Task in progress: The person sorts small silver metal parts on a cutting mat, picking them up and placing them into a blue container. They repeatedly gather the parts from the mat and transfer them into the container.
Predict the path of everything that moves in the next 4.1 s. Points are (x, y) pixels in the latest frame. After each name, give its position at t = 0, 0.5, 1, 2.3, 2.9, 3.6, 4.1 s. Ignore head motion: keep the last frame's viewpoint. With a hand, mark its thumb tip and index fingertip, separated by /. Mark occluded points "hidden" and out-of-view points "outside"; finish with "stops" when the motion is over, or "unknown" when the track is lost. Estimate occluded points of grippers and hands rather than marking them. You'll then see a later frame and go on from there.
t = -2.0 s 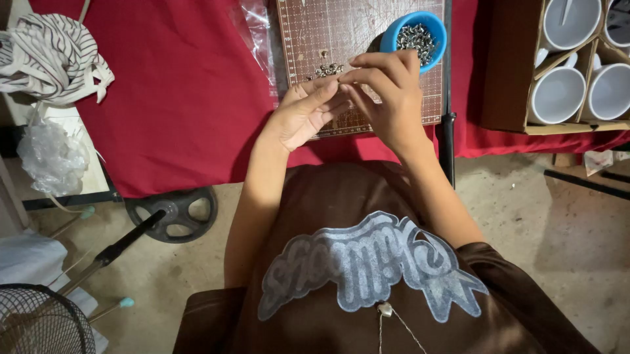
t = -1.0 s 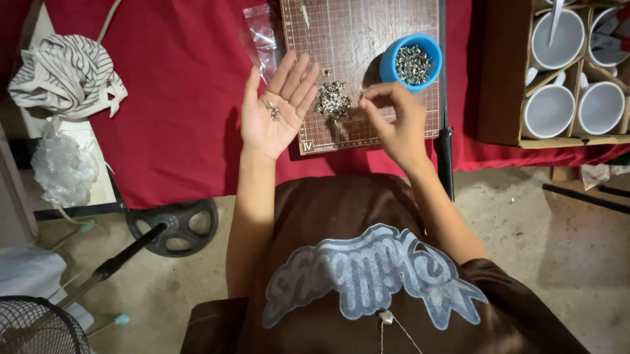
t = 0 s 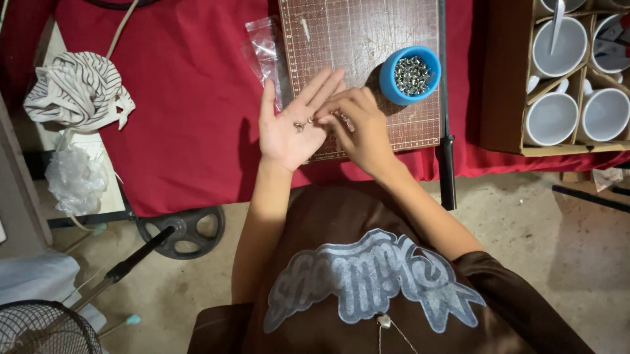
handful of small silver metal parts: (301, 125) (291, 126) (297, 123) (294, 123) (282, 125) hidden hidden
left hand: (266, 79)/(328, 68) (260, 84)/(315, 70) (265, 83)/(319, 67) (261, 85)/(308, 66) (246, 85)/(293, 61) (280, 81)/(286, 59) (296, 83)/(297, 53)
right hand: (325, 120)/(323, 113) (333, 117)/(335, 106) (311, 126)/(311, 117) (329, 122)/(336, 115) (337, 116)/(335, 104) (345, 116)/(344, 96) (313, 128)/(334, 78)

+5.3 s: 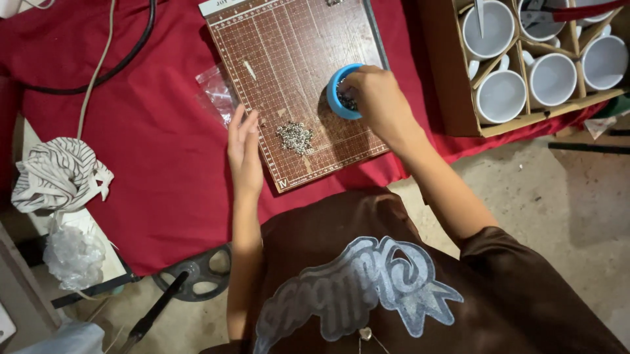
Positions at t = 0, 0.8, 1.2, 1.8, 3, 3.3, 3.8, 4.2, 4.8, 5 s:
handful of small silver metal parts: hidden (362, 73) (359, 80) (380, 75) (322, 143) (326, 141) stops
left hand: (251, 127)/(241, 105) (261, 126)/(253, 107) (318, 106)/(313, 86) (307, 104)/(302, 93) (320, 155)/(316, 144) (299, 140)/(293, 132) (320, 149)/(311, 135) (319, 146)/(317, 140) (291, 137)/(287, 132) (299, 139)/(293, 131)
right hand: (350, 91)/(343, 87) (370, 65)/(360, 56) (369, 75)/(359, 72) (391, 61)/(381, 44) (340, 114)/(300, 124) (341, 115)/(304, 121) (356, 109)/(312, 119) (363, 107)/(307, 124) stops

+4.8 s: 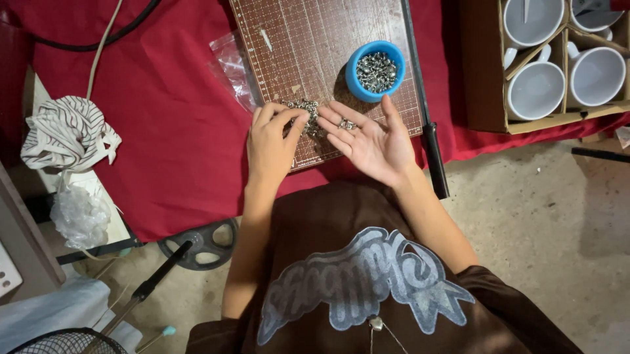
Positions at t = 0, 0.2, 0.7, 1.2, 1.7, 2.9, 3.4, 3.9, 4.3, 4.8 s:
left hand: (306, 118)/(302, 113) (313, 122)/(308, 113) (327, 130)/(322, 121) (327, 131)/(321, 122) (314, 125)/(307, 119) (323, 127)/(317, 117) (320, 130)/(315, 125) (298, 124)/(293, 119) (296, 125)/(290, 120) (292, 124)/(293, 115)
right hand: (388, 93)/(329, 103) (388, 95)/(327, 105) (393, 93)/(325, 104) (393, 107)/(330, 114) (390, 105)/(330, 111) (388, 104)/(326, 112) (386, 102)/(323, 110) (391, 100)/(325, 108) stops

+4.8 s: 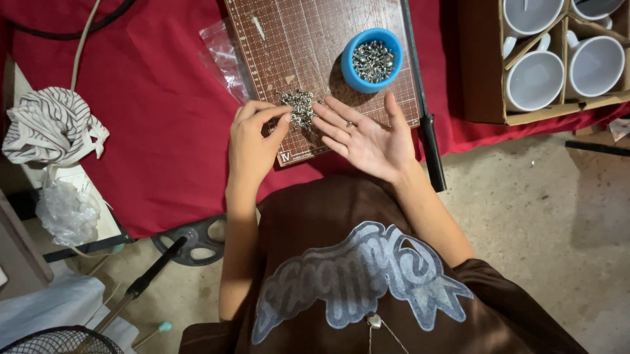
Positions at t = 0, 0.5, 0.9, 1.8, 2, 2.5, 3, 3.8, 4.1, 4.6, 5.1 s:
blue round container: (372, 60) (372, 60) (372, 60) (372, 60) (372, 60) (372, 60) (372, 60) (372, 60) (372, 60) (372, 60) (380, 37)
pile of small silver metal parts: (298, 108) (298, 108) (298, 108) (293, 108) (297, 106) (299, 105) (299, 105) (299, 105) (299, 105) (312, 102) (305, 101)
left hand: (288, 117)/(288, 107) (335, 136)/(324, 127) (322, 124)/(317, 115) (295, 123)/(283, 90) (294, 120)/(280, 89) (312, 127)/(282, 83) (312, 117)/(297, 85) (298, 113)/(279, 79) (299, 105)/(293, 80) (338, 108)/(303, 59) (318, 89)/(319, 69)
right hand: (392, 90)/(324, 98) (379, 99)/(314, 110) (380, 94)/(321, 100) (298, 124)/(299, 79) (331, 125)/(326, 108) (370, 68)/(374, 55) (371, 68)/(373, 58) (380, 58)/(374, 48) (358, 66)/(356, 55) (330, 100)/(327, 75) (357, 56)/(365, 1)

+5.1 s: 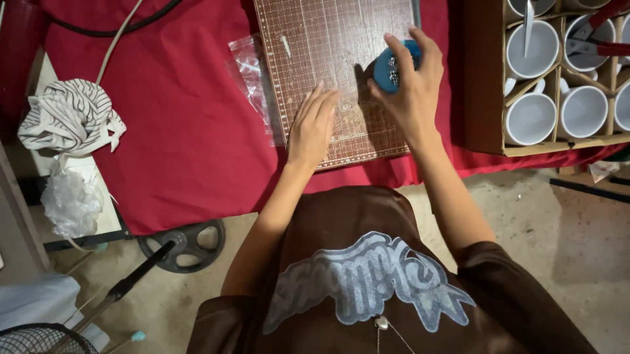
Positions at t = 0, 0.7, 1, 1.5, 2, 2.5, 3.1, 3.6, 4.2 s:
blue round container: (399, 68) (412, 54) stops
left hand: (335, 110)/(337, 92) (327, 120)/(306, 91) (340, 129)/(315, 89) (325, 117)/(319, 91) (324, 117)/(319, 94) (322, 120)/(322, 97) stops
right hand: (375, 84)/(390, 37) (339, 116)/(333, 89) (355, 118)/(352, 91) (332, 140)/(334, 128) (372, 115)/(377, 107) (337, 114)/(341, 110) (368, 134)/(372, 128) (374, 126)/(375, 119) (361, 130)/(361, 120)

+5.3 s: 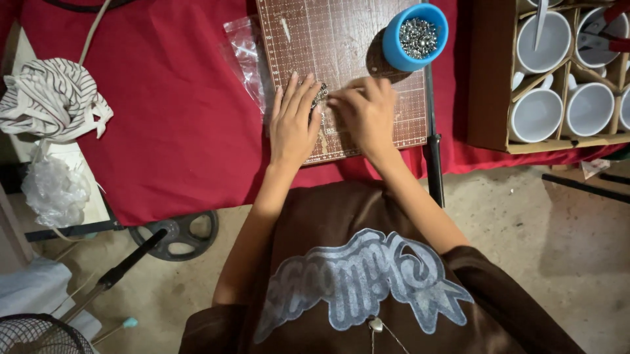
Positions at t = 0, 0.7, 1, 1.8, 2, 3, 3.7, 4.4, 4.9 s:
left hand: (318, 106)/(317, 83) (318, 107)/(317, 85) (314, 105)/(316, 83) (314, 105)/(309, 77) (313, 105)/(309, 78) (314, 104)/(312, 77) (316, 106)/(314, 79) (316, 105)/(312, 79) (314, 104)/(306, 76)
right hand: (333, 102)/(334, 94) (332, 95)/(334, 90) (337, 99)/(341, 92) (330, 93)/(332, 83) (342, 95)/(344, 88) (331, 102)/(329, 90) (330, 102)/(335, 94) (354, 101)/(361, 92) (325, 95)/(329, 88)

